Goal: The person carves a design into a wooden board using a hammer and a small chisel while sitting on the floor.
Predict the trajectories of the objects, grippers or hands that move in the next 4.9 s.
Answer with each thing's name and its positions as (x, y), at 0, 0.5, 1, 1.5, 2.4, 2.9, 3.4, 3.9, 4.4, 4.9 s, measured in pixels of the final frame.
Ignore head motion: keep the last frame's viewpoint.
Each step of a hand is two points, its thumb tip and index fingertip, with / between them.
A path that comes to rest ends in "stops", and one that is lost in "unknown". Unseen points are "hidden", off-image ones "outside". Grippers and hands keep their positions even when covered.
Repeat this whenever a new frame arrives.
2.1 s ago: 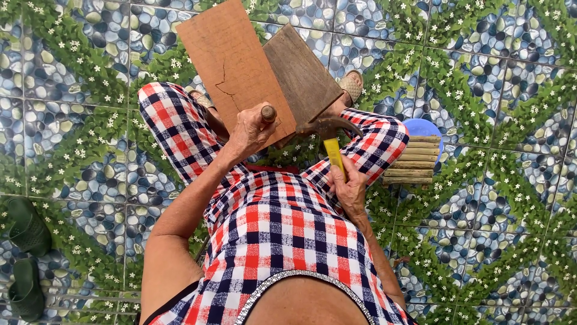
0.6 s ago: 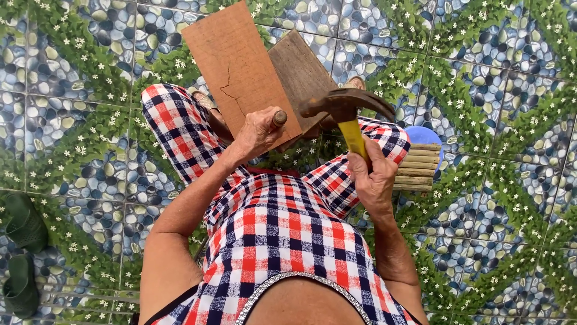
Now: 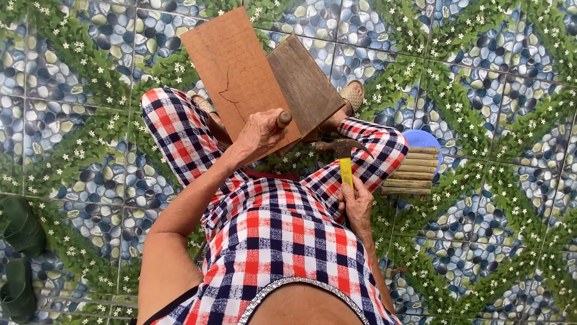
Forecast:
claw hammer with yellow and black handle: (346, 170) (348, 166) (348, 165) (347, 165) (350, 153) (337, 142) (348, 150) (351, 148) (368, 157) (368, 157)
right hand: (344, 183)/(344, 175) (347, 179)/(347, 169) (347, 178)/(346, 170) (346, 178)/(346, 170) (345, 167)/(348, 155) (341, 159)/(347, 138) (351, 168)/(356, 146) (349, 165)/(347, 151) (362, 171)/(364, 162) (363, 169)/(364, 162)

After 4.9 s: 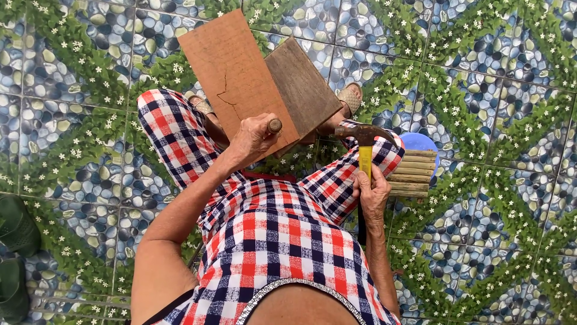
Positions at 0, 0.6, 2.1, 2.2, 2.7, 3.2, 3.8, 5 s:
claw hammer with yellow and black handle: (365, 159) (365, 159) (320, 139) (321, 146) (331, 151) (325, 146) (322, 146) (320, 147)
right hand: (360, 171)/(361, 164) (360, 170)/(361, 163) (325, 155)/(327, 136) (325, 161)/(327, 143) (332, 162)/(337, 147) (327, 161)/(332, 143) (325, 163)/(331, 146) (322, 160)/(327, 142)

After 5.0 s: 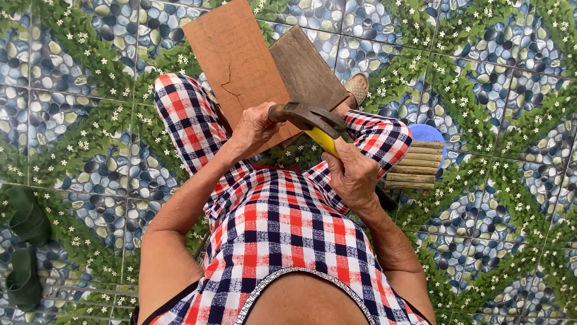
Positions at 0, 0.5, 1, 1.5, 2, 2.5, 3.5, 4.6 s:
claw hammer with yellow and black handle: (323, 140) (329, 144) (328, 149) (335, 149) (326, 146) (344, 153) stops
small chisel with wooden handle: (270, 117) (273, 119) (277, 120) (277, 120) (275, 122) (283, 122) stops
left hand: (282, 122)/(272, 128) (284, 122)/(275, 127) (281, 123)/(277, 126) (282, 121)/(274, 126) (280, 123)/(276, 125) (293, 123)/(288, 122) (280, 122)/(278, 120) (283, 124)/(279, 124)
right hand: (325, 153)/(330, 134) (328, 156)/(334, 141) (328, 160)/(336, 149) (335, 162)/(340, 146) (328, 160)/(333, 144) (342, 166)/(350, 150) stops

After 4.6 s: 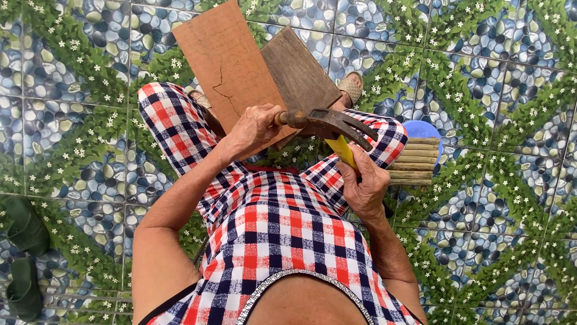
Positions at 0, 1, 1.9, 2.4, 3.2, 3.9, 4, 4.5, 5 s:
claw hammer with yellow and black handle: (341, 148) (325, 146) (324, 149) (333, 151) (341, 144) (331, 149) (327, 145) (338, 147) (341, 149)
right hand: (340, 162)/(348, 145) (328, 160)/(332, 144) (324, 161)/(330, 148) (329, 163)/(337, 145) (337, 158)/(346, 141) (329, 160)/(336, 144) (328, 158)/(334, 141) (333, 160)/(342, 143) (337, 161)/(348, 145)

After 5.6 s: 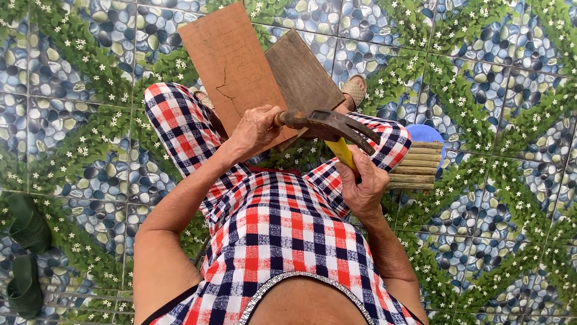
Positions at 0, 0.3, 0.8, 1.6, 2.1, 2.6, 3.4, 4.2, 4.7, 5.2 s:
claw hammer with yellow and black handle: (341, 151) (340, 151) (341, 151) (339, 150) (339, 149) (332, 145) (339, 142) (332, 144) (330, 146) (334, 149)
right hand: (338, 163)/(347, 146) (338, 162)/(346, 146) (339, 162)/(347, 146) (337, 161)/(345, 144) (337, 161)/(345, 145) (333, 158)/(338, 142) (338, 157)/(346, 140) (331, 158)/(338, 142) (330, 159)/(335, 143) (332, 162)/(340, 146)

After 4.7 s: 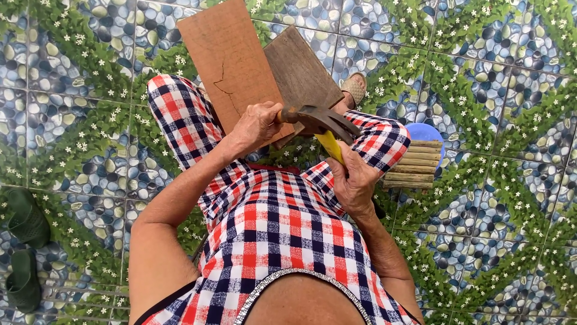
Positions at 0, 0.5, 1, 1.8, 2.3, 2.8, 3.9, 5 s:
claw hammer with yellow and black handle: (329, 144) (333, 147) (332, 145) (329, 146) (335, 150) (332, 145) (354, 140) (317, 113)
small chisel with wooden handle: (279, 116) (279, 116) (280, 117) (282, 117) (281, 117) (281, 116) (223, 78) (210, 76)
left hand: (282, 123)/(277, 120) (281, 123)/(276, 120) (282, 123)/(279, 120) (283, 123)/(280, 120) (283, 124)/(280, 120) (283, 125)/(281, 120) (236, 71)/(230, 70) (204, 62)/(211, 73)
right hand: (329, 157)/(335, 141) (332, 160)/(339, 144) (332, 160)/(338, 143) (329, 159)/(336, 144) (333, 163)/(341, 147) (333, 160)/(339, 144) (333, 152)/(339, 147) (303, 132)/(309, 123)

